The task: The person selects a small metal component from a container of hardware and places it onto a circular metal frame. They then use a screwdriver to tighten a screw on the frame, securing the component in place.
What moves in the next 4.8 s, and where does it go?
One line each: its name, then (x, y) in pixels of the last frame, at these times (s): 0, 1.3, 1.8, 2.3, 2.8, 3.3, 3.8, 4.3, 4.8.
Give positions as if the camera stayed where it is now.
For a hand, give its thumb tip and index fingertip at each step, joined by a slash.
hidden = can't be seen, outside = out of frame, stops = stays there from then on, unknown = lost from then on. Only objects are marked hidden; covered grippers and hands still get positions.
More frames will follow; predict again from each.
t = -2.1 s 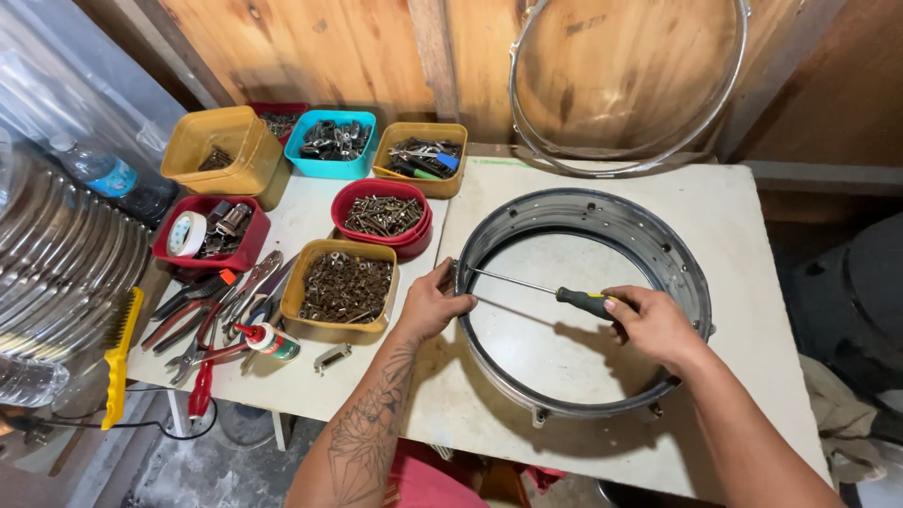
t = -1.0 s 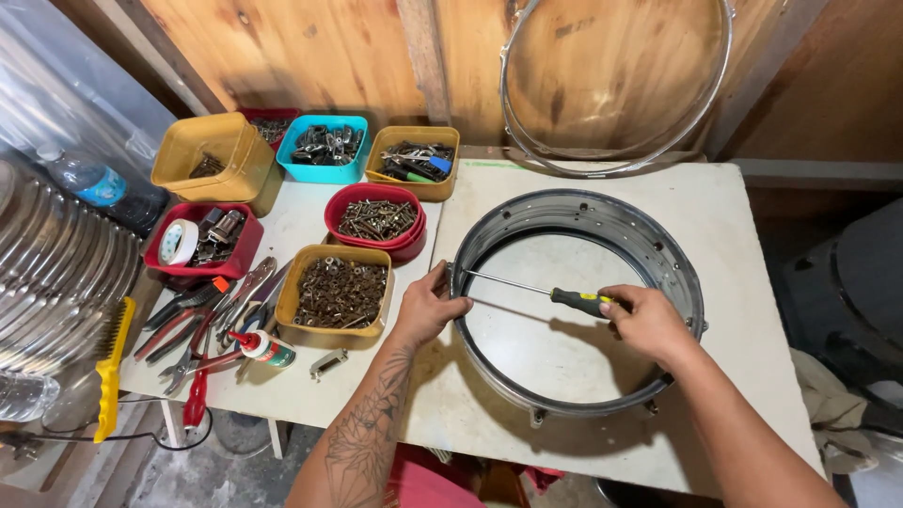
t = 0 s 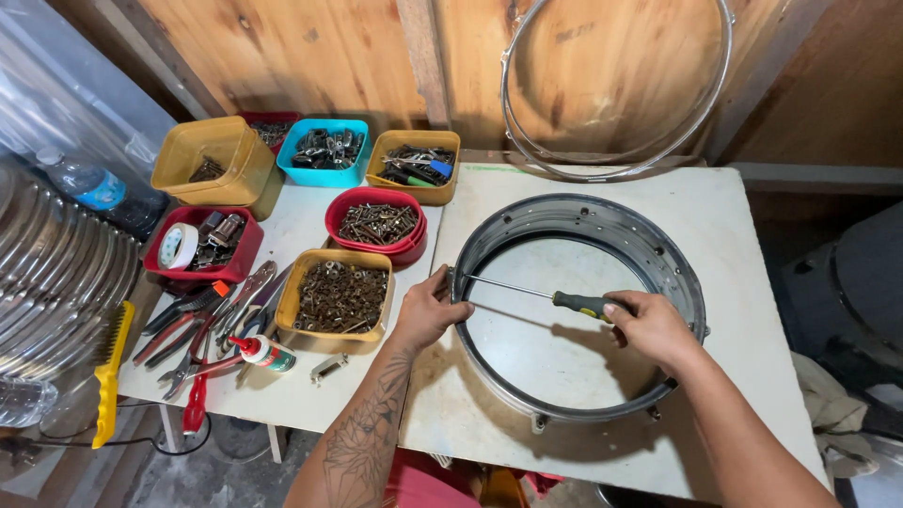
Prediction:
black and yellow screwdriver: (555, 298) (554, 297) (555, 295) (552, 307) (552, 310) (554, 316) (556, 319) (560, 316) (561, 309)
left hand: (473, 311)/(445, 271) (474, 311)/(449, 270) (472, 311)/(446, 270) (475, 308)/(447, 276) (470, 306)/(453, 269) (475, 306)/(460, 269) (476, 303)/(470, 284) stops
right hand: (613, 303)/(605, 303) (605, 316)/(605, 302) (609, 294)/(602, 308) (590, 339)/(591, 314) (584, 347)/(587, 322) (587, 355)/(590, 327) (585, 367)/(594, 347) (605, 340)/(597, 336) (610, 334)/(604, 320)

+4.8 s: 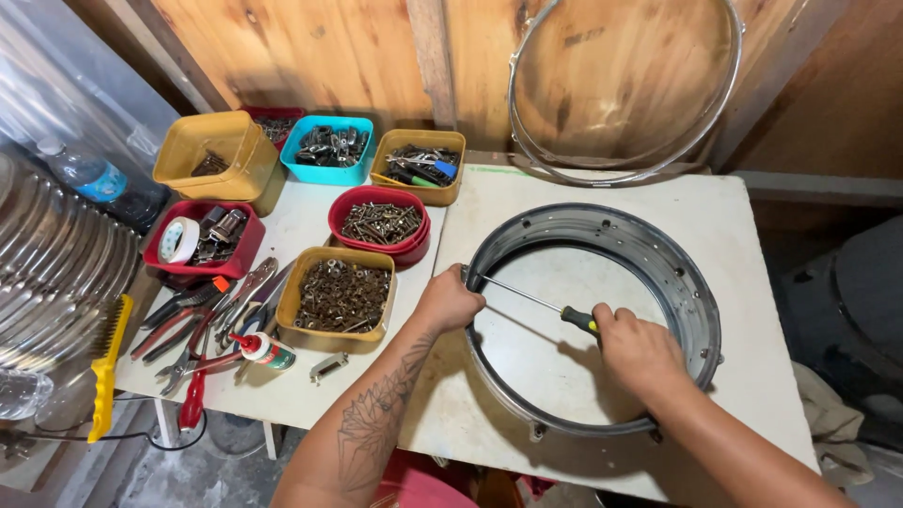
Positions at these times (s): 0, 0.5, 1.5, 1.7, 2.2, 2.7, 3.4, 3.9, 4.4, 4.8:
right hand: (611, 338)/(606, 324) (600, 344)/(592, 321) (597, 340)/(591, 324) (591, 346)/(585, 330) (593, 342)/(594, 315) (577, 341)/(590, 328) (599, 334)/(600, 308) (590, 335)/(600, 325) (595, 336)/(597, 313) (598, 338)/(595, 309)

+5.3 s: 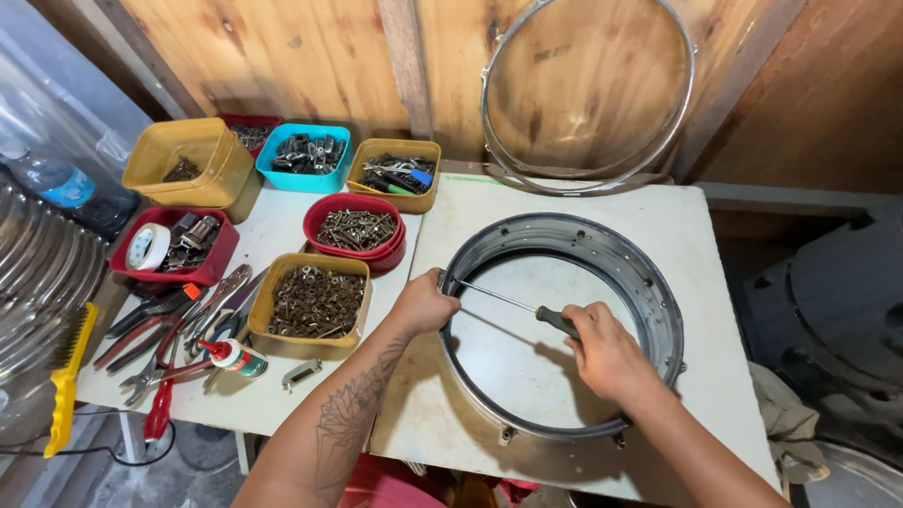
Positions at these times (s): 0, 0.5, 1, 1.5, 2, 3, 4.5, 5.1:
right hand: (573, 344)/(566, 315) (576, 346)/(573, 314) (589, 355)/(585, 325) (591, 357)/(590, 329) (582, 347)/(590, 321) (585, 341)/(583, 337) (589, 356)/(591, 325) (588, 354)/(585, 327)

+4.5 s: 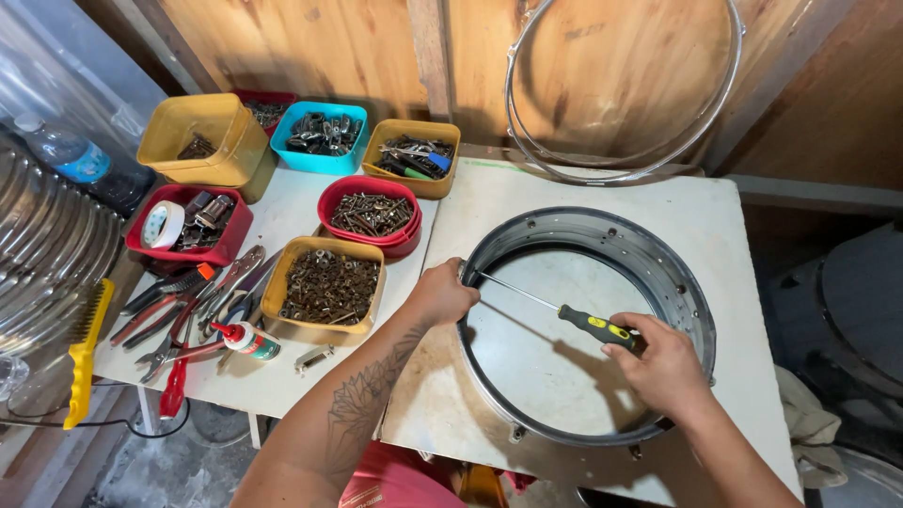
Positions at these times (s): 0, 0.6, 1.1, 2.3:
right hand: (608, 353)/(613, 322) (608, 352)/(607, 324) (607, 334)/(605, 321) (612, 353)/(612, 330)

